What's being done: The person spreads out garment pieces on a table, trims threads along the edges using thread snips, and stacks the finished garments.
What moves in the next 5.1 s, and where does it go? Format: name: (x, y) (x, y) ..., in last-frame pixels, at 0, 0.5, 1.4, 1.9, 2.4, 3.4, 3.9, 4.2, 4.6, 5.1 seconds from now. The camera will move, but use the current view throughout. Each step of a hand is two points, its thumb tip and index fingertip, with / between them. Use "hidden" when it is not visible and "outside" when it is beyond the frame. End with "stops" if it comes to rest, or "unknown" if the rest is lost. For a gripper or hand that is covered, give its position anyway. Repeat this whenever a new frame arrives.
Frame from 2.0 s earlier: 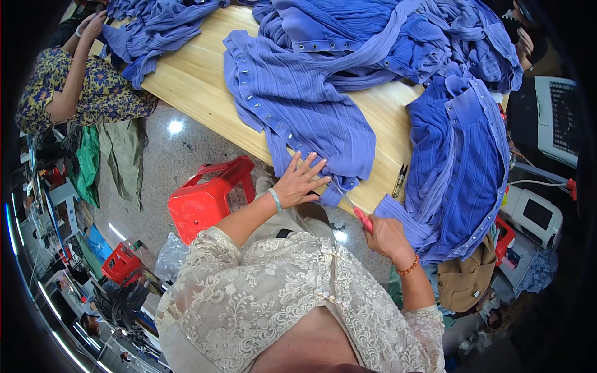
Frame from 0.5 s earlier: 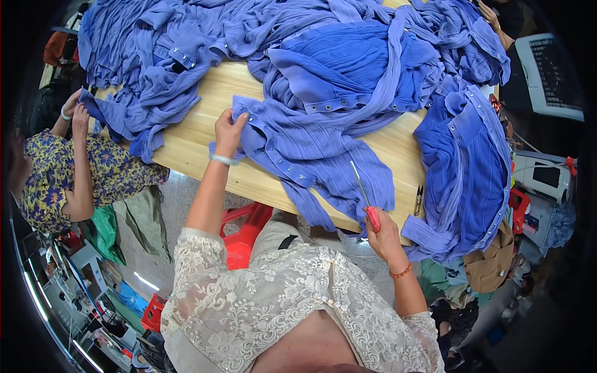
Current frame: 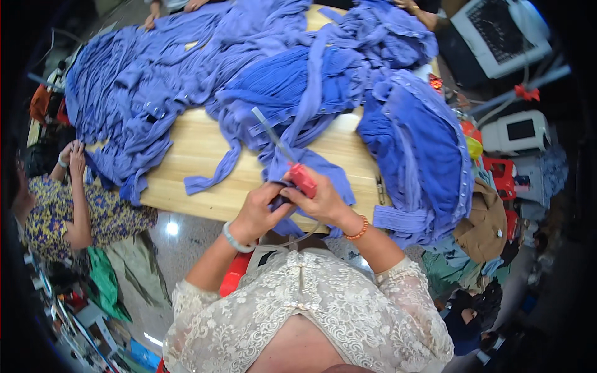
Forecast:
red air blow gun with metal nozzle: (300, 177) (360, 213) (426, 190) (352, 238) (415, 223) (438, 220) (447, 218) (407, 210) (423, 217) (436, 203)
purple-blue ribbed cardigan: (312, 177) (303, 203) (363, 296) (326, 215) (388, 183) (425, 220) (413, 182) (369, 183) (377, 174) (401, 178)
small metal thread snips: (382, 190) (382, 190) (382, 190) (382, 190) hidden hidden hidden (398, 201) (408, 207) (422, 189)
left hand: (287, 206)/(287, 194) (273, 209)/(275, 200) (388, 332)/(389, 305) (455, 122)/(448, 126) (367, 86)/(375, 101) (482, 260)/(484, 220) (410, 106)/(402, 102) (371, 188)/(346, 170) (383, 196)/(369, 174) (419, 193)/(421, 192)
right hand: (288, 193)/(289, 179) (338, 224)/(338, 217) (409, 195)/(404, 197) (346, 258)/(327, 248) (403, 229)/(399, 237) (381, 203)/(379, 196) (434, 219)/(429, 219) (397, 211)/(391, 214) (408, 213)/(402, 216) (420, 198)/(414, 200)

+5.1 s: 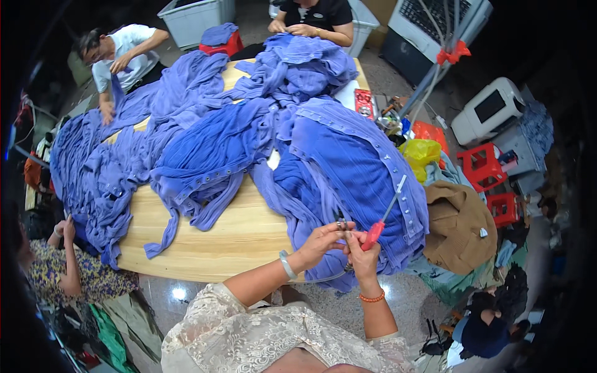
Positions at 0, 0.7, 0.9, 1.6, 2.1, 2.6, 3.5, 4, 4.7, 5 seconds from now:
red air blow gun with metal nozzle: (373, 234) (361, 275) (359, 273) (276, 195) (312, 225) (317, 273) (256, 98) (264, 99) (321, 226) (319, 240)
purple-blue ribbed cardigan: (210, 149) (210, 149) (210, 149) (217, 169) (220, 175) (200, 218) (229, 206) (217, 208) (212, 230) (221, 227)
small metal thread snips: (342, 225) (349, 122) (348, 125) stops
left hand: (344, 228)/(354, 226) (347, 132)/(343, 126) (343, 143)/(335, 128) (235, 237)/(231, 233) (212, 224)/(215, 212) (173, 280)/(175, 281) (190, 225)/(182, 212) (187, 229)/(181, 221) (161, 256)/(162, 251) (182, 261)/(176, 252)
right hand: (350, 233)/(345, 236) (343, 277)/(346, 290) (338, 276)/(342, 286) (257, 207)/(260, 209) (284, 234)/(294, 224) (280, 301)/(298, 260) (245, 117)/(256, 111) (252, 117)/(259, 118) (306, 238)/(306, 239) (311, 253)/(318, 260)

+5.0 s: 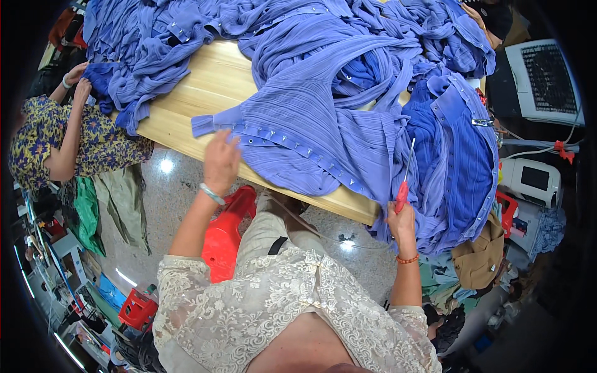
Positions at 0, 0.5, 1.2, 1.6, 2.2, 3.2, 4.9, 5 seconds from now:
red air blow gun with metal nozzle: (402, 195) (384, 205) (331, 178) (300, 161) (333, 204) (348, 215) (359, 240) (360, 240)
purple-blue ribbed cardigan: (308, 131) (307, 132) (307, 126) (304, 122) (308, 123) (305, 115) (304, 120) (301, 119)
left hand: (239, 152)/(238, 138) (282, 162)/(280, 138) (286, 163)/(285, 136) (282, 164)/(282, 136) (290, 172)/(294, 142) (297, 180)/(302, 155) (334, 213)/(349, 193) (336, 214)/(351, 194)
right hand: (389, 203)/(390, 211) (382, 211)/(388, 205) (333, 187)/(338, 183) (304, 171)/(313, 168) (331, 213)/(337, 207) (349, 221)/(353, 215) (355, 247)/(360, 242) (356, 248)/(362, 242)

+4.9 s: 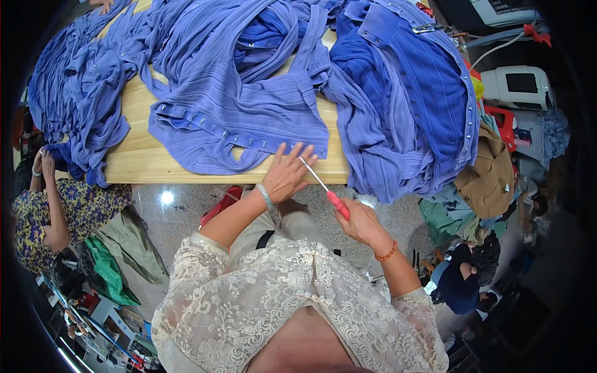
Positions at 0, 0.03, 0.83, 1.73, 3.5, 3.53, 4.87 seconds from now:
red air blow gun with metal nozzle: (338, 204) (339, 204) (361, 202) (336, 168) (303, 193) (301, 193) hidden
purple-blue ribbed cardigan: (238, 104) (236, 105) hidden (245, 109) (239, 103) (236, 103) (420, 102)
right hand: (335, 213)/(340, 205) (338, 213)/(343, 206) (357, 212)/(361, 210) (327, 177)/(327, 166) (304, 201)/(301, 187) (303, 202)/(300, 188) (427, 231)/(432, 221)

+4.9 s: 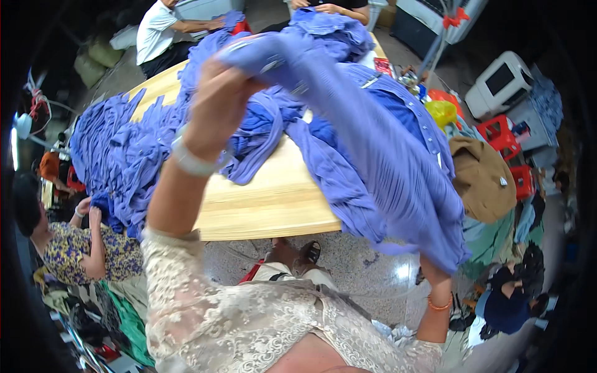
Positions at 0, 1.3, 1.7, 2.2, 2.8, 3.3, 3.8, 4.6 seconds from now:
red air blow gun with metal nozzle: hidden (300, 169) (222, 139) (282, 159) (317, 198) (321, 226) (322, 216) (317, 232)
purple-blue ribbed cardigan: (368, 140) (352, 143) stops
purple-blue ribbed cardigan: hidden (207, 117) (181, 117) (193, 138) (209, 168) (223, 171) (227, 164) (219, 170)
left hand: (258, 73)/(268, 49) (194, 124)/(194, 120) (210, 169)/(208, 156) (174, 187)/(177, 177) (171, 219)/(172, 210) (188, 224)/(188, 211) (200, 206)/(194, 208) (178, 212)/(173, 209)
right hand: (418, 246)/(421, 236) (288, 177)/(289, 179) (223, 154)/(222, 137) (284, 175)/(275, 166) (325, 209)/(318, 203) (332, 232)/(329, 227) (329, 224)/(323, 218) (328, 235)/(325, 230)

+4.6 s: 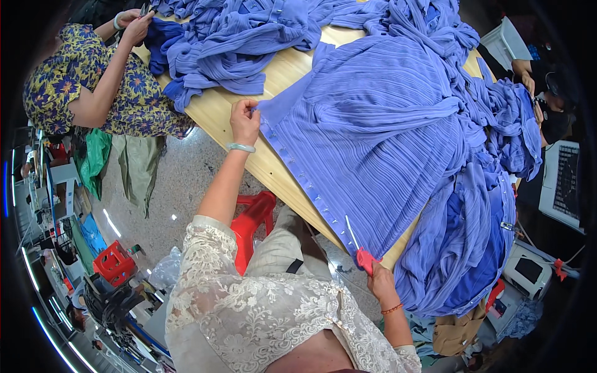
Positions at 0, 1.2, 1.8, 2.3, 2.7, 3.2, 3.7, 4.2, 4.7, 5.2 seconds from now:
red air blow gun with metal nozzle: (365, 260) (380, 239) (328, 167) (354, 213) (362, 224) (368, 232) (372, 244) (381, 253) (383, 256) (408, 192)
purple-blue ribbed cardigan: (364, 140) (371, 133) (374, 121) (376, 124) (376, 129) (372, 129) (369, 130) (367, 128) (376, 123) (381, 124)
left hand: (258, 110)/(255, 103) (297, 151)/(293, 127) (302, 158)/(301, 133) (297, 152)/(298, 129) (328, 190)/(330, 166) (327, 193)/(332, 169) (338, 209)/(343, 182) (343, 219)/(354, 198) (344, 219)/(354, 199) (330, 212)/(343, 188)
right hand: (370, 272)/(372, 266) (374, 250)/(384, 239) (334, 179)/(342, 179) (359, 226)/(363, 221) (367, 235)/(370, 230) (370, 241)/(378, 240) (376, 255)/(378, 250) (381, 264)/(387, 264) (384, 266)/(388, 262) (401, 204)/(403, 195)

